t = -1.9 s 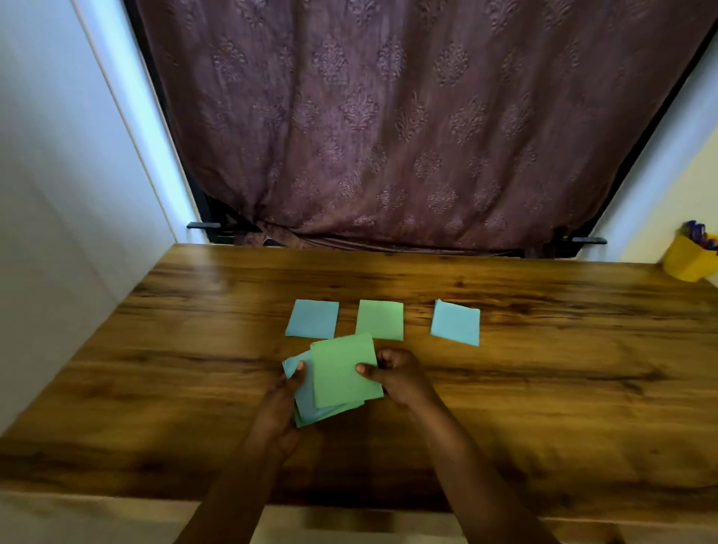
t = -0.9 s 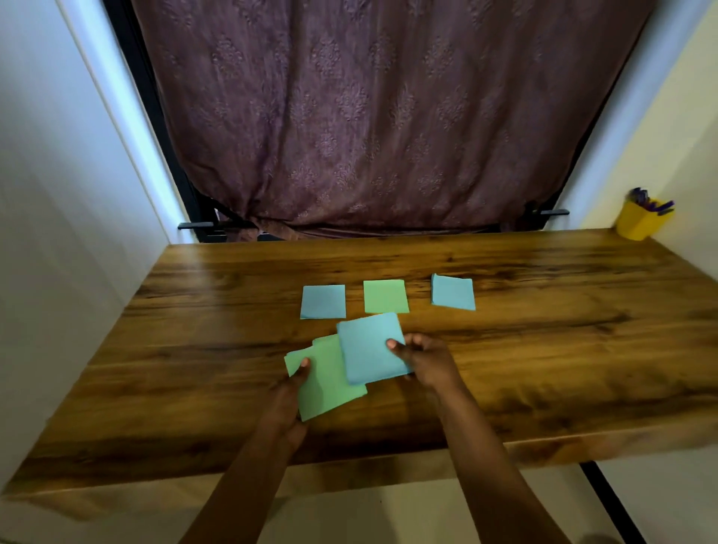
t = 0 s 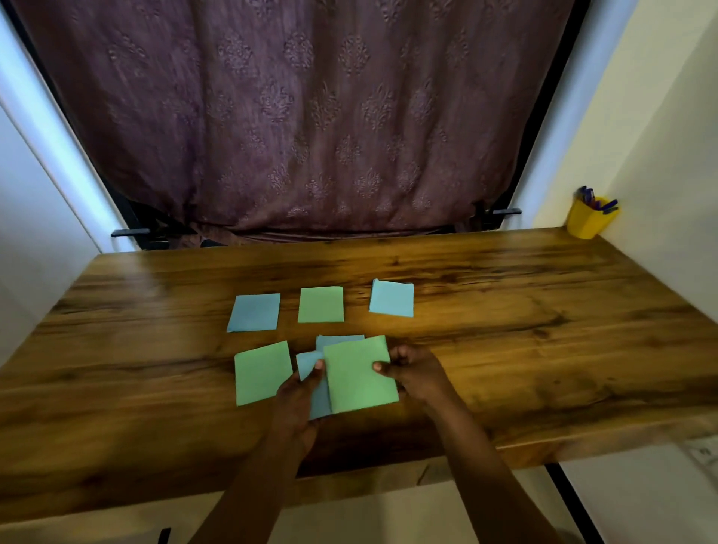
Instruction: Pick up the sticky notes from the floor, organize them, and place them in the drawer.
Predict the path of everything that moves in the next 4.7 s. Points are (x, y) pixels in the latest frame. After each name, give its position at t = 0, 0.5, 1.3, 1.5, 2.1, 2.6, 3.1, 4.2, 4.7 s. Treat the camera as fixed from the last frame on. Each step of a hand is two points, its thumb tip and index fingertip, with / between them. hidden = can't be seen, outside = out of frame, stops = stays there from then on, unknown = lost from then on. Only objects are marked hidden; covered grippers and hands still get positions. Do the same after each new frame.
green sticky note: (360, 374) (415, 348) (423, 348) stops
blue sticky note: (314, 384) (354, 387) (492, 341) (493, 337) (498, 344) stops
wooden desk drawer: (208, 507) (208, 507) (208, 507) (208, 507) (208, 507) (208, 507) (234, 488) (235, 528) (247, 512)
left hand: (323, 362)/(321, 362) (343, 367)/(329, 372) (400, 410)/(388, 400) (399, 406)/(386, 397) (385, 429)/(375, 416) (195, 521)/(207, 494) outside/(171, 531) outside outside
right hand: (372, 367)/(379, 366) (414, 342)/(421, 345) (506, 346)/(525, 331) (481, 351)/(487, 330) (463, 378)/(474, 350) (278, 505)/(272, 500) (309, 510)/(285, 517) outside outside

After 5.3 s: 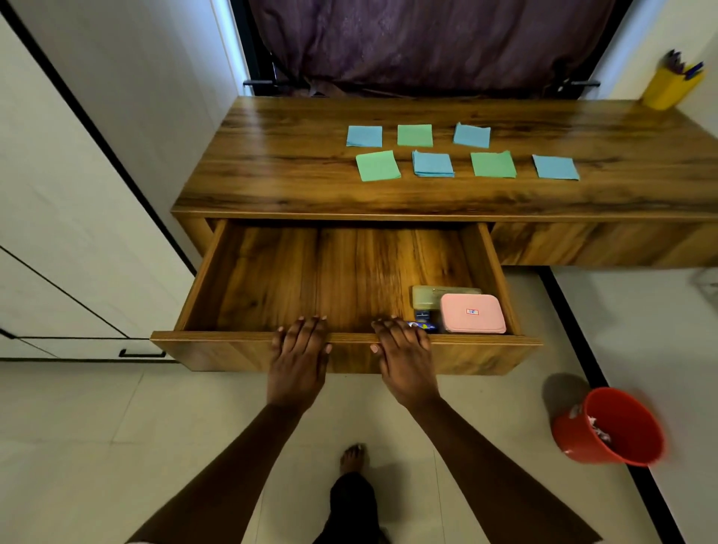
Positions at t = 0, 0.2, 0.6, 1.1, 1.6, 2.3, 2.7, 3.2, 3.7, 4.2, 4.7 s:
blue sticky note: (365, 137) (365, 137) (365, 137) (365, 137) (361, 136) (357, 116) (378, 139) (372, 139) (374, 147) (384, 134) hidden
green sticky note: (415, 136) (415, 136) (415, 136) (415, 136) (415, 136) (415, 136) (415, 136) (412, 136) (421, 105) (408, 127) (409, 129)
left hand: (326, 347)/(321, 328) (325, 356)/(320, 338) (336, 349)/(328, 333) (335, 186)/(327, 177) (339, 162)/(328, 147) (331, 111)/(325, 121) (367, 124)/(370, 124) (363, 126)/(362, 131) (362, 132)/(363, 139) (393, 115)/(397, 117) (396, 120)/(399, 121)
right hand: (378, 346)/(377, 328) (378, 355)/(377, 342) (371, 343)/(372, 328) (377, 171)/(378, 161) (364, 148)/(369, 118) (369, 102)/(367, 98) (383, 114)/(381, 110) (413, 145)/(414, 119) (427, 94)/(424, 94) (407, 113)/(405, 110) (474, 127)/(475, 116)

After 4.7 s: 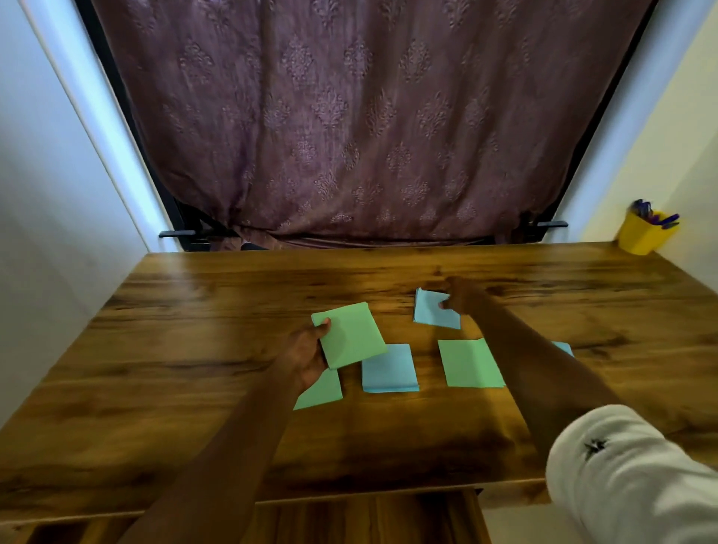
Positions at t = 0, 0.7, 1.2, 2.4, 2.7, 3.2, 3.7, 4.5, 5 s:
green sticky note: (350, 334) (352, 340) (312, 396) hidden hidden hidden hidden hidden hidden
blue sticky note: (436, 308) (435, 292) (362, 366) (237, 526) outside (138, 540) outside (121, 529) (108, 531)
left hand: (331, 323)/(336, 320) (332, 326)/(339, 326) (310, 362)/(325, 361) outside/(196, 533) outside outside outside outside (101, 515)/(110, 492)
right hand: (439, 305)/(438, 286) (445, 283)/(445, 280) (359, 346)/(354, 334) (261, 533)/(277, 486) outside outside/(167, 536) outside (165, 510)/(141, 516) (233, 490)/(214, 490)

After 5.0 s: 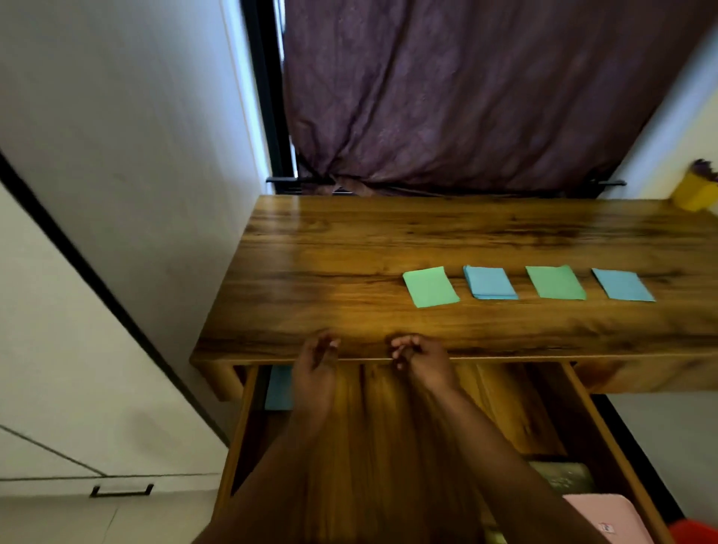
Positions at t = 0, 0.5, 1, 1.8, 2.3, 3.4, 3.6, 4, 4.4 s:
green sticky note: (431, 287) (430, 288) (436, 287) (435, 309) (430, 308) hidden hidden hidden hidden
stack of blue sticky notes: (490, 283) (490, 283) (490, 283) (486, 284) (485, 285) (378, 351) (371, 355) (371, 397) (364, 395)
left hand: (335, 344)/(336, 333) (394, 313)/(381, 291) (394, 312)/(378, 292) (440, 299)/(421, 300) (428, 300)/(416, 296) (365, 345)/(368, 333) (358, 351)/(358, 338) (349, 416)/(343, 404) (348, 420)/(342, 408)
right hand: (402, 347)/(391, 345) (444, 293)/(438, 257) (444, 277)/(443, 267) (497, 291)/(488, 258) (493, 275)/(484, 266) (414, 340)/(410, 322) (402, 350)/(398, 327) (395, 400)/(398, 386) (381, 405)/(384, 393)

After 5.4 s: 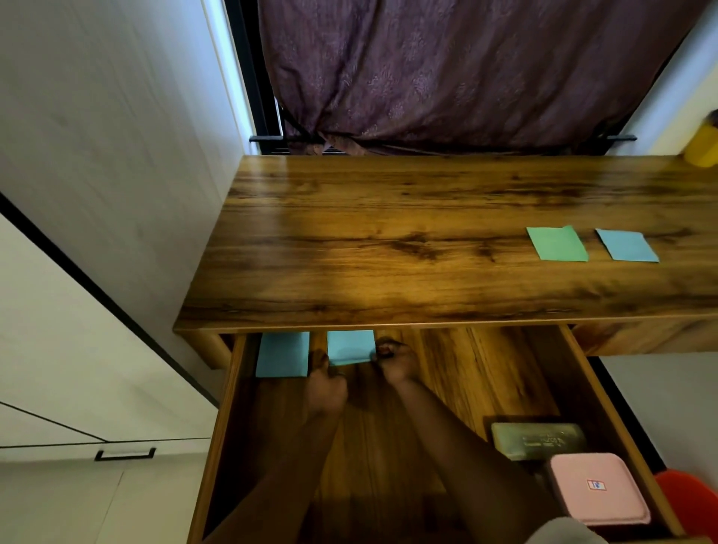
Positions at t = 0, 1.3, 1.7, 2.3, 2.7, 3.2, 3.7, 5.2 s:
green sticky note: (558, 243) (540, 252) (552, 255) (542, 270) (535, 273) (535, 279) (527, 287) hidden
blue sticky note: (627, 246) (627, 246) (627, 246) (627, 246) (627, 246) (632, 247) (639, 244) (358, 387)
left hand: (338, 374)/(332, 360) (515, 270)/(499, 247) (518, 249)/(504, 240) (560, 256)/(555, 256) (555, 263)/(544, 261) (557, 268)/(541, 266) (524, 261)/(535, 270) (334, 378)/(330, 373)
right hand: (371, 360)/(374, 353) (565, 260)/(555, 222) (583, 236)/(578, 232) (614, 231)/(613, 222) (625, 257)/(609, 219) (624, 255)/(623, 221) (643, 233)/(629, 222) (372, 378)/(381, 374)

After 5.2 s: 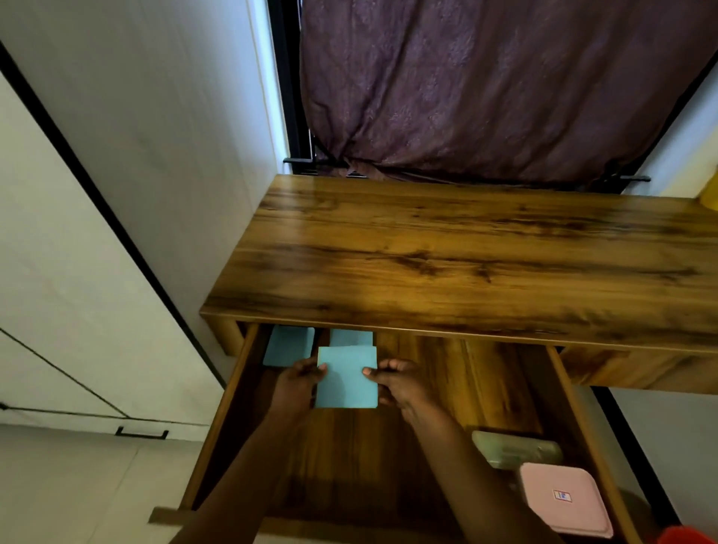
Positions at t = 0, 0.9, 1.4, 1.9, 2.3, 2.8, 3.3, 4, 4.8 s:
blue sticky note: (347, 377) (280, 400) (266, 400) (265, 398) (265, 398) (265, 399) (268, 377) (273, 394) (262, 404)
left hand: (327, 367)/(325, 363) (273, 408)/(264, 401) (263, 415)/(272, 408) (254, 409)/(263, 400) (256, 404)/(265, 398) (255, 412)/(264, 407) (253, 420)/(266, 411) (251, 417)/(263, 407) (258, 429)/(267, 419)
right hand: (360, 370)/(369, 368) (311, 399)/(315, 396) (316, 395)/(312, 390) (309, 401)/(304, 402) (311, 395)/(306, 401) (288, 392)/(304, 395) (285, 393)/(286, 384) (288, 386)/(302, 363) (316, 400)/(326, 387)

